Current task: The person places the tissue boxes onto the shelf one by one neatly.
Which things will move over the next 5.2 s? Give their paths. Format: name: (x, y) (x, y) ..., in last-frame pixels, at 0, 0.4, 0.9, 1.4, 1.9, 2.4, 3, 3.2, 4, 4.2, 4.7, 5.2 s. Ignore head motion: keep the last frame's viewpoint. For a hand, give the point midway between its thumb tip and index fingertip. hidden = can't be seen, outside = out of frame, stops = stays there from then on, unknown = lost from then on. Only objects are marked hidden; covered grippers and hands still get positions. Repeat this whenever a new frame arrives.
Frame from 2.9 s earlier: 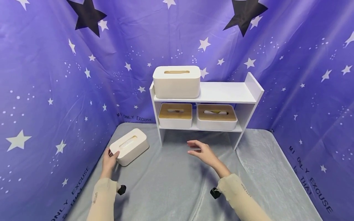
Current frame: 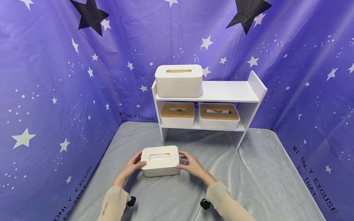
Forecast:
white tissue box: (160, 161) (162, 162) (163, 162) (165, 162) (169, 161) (173, 157) (178, 152) (180, 150) (186, 146) (188, 145) (191, 142) (195, 137)
left hand: (146, 156) (147, 160) (148, 164) (150, 163) (154, 162) (158, 157) (162, 152) (164, 150) (169, 146) (170, 145) (173, 141) (176, 137)
right hand: (179, 159) (181, 159) (182, 160) (184, 159) (188, 158) (192, 155) (199, 150) (202, 149) (209, 145) (211, 144) (215, 141) (221, 138)

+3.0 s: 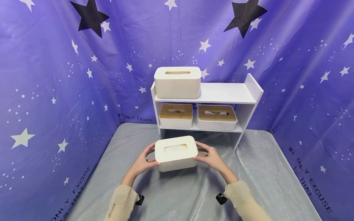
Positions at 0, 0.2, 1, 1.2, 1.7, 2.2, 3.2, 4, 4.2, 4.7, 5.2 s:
white tissue box: (176, 153) (178, 151) (185, 147) (186, 146) (190, 143) (194, 138) (204, 126) (211, 119) (213, 117) (218, 114) (221, 110)
left hand: (161, 153) (162, 151) (168, 146) (169, 145) (171, 142) (175, 137) (183, 125) (189, 116) (190, 115) (194, 111) (198, 108)
right hand: (197, 151) (200, 149) (207, 145) (209, 144) (213, 142) (219, 138) (232, 128) (241, 121) (243, 119) (249, 116) (254, 114)

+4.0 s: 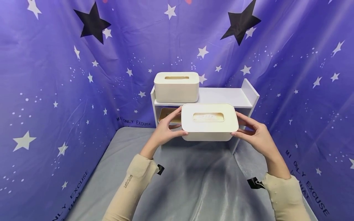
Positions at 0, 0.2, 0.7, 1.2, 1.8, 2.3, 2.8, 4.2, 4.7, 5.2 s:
white tissue box: (209, 122) (211, 120) (216, 116) (219, 113) (223, 108) (225, 107) (226, 106) (227, 101) (227, 98) (226, 97)
left hand: (188, 119) (189, 118) (193, 114) (197, 111) (201, 105) (204, 102) (206, 101) (206, 96) stops
right hand: (238, 123) (240, 122) (246, 119) (250, 117) (253, 112) (255, 109) (256, 108) (257, 99) stops

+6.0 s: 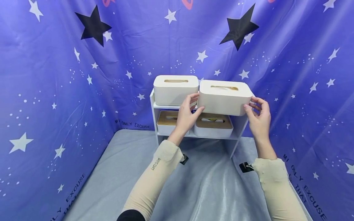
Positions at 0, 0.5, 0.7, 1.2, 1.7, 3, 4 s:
left hand: (204, 100) (205, 101) (206, 100) (207, 101) (206, 103) (200, 120) (167, 130)
right hand: (253, 101) (250, 101) (249, 101) (245, 102) (245, 103) (247, 113) (258, 129)

